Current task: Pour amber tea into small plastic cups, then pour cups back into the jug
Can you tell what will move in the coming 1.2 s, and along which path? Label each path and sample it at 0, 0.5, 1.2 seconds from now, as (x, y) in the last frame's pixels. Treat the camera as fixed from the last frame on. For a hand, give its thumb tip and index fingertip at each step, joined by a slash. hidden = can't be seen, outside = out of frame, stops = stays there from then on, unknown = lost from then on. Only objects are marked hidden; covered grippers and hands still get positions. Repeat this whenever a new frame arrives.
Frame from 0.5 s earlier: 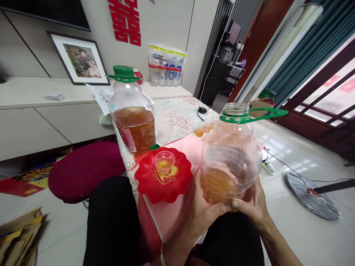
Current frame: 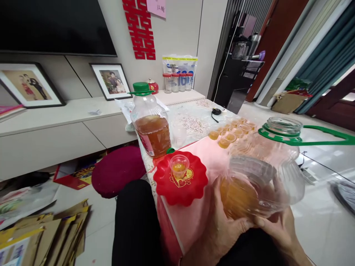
open clear plastic jug with green handle: (262, 176) (265, 178) (269, 180)
left hand: (263, 230)/(223, 176) (213, 213)/(206, 186) (174, 168)/(176, 170)

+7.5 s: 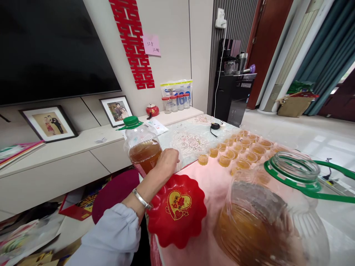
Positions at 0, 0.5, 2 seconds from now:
right hand: (254, 253)/(285, 205) (255, 251)/(287, 206) (263, 255)/(281, 210)

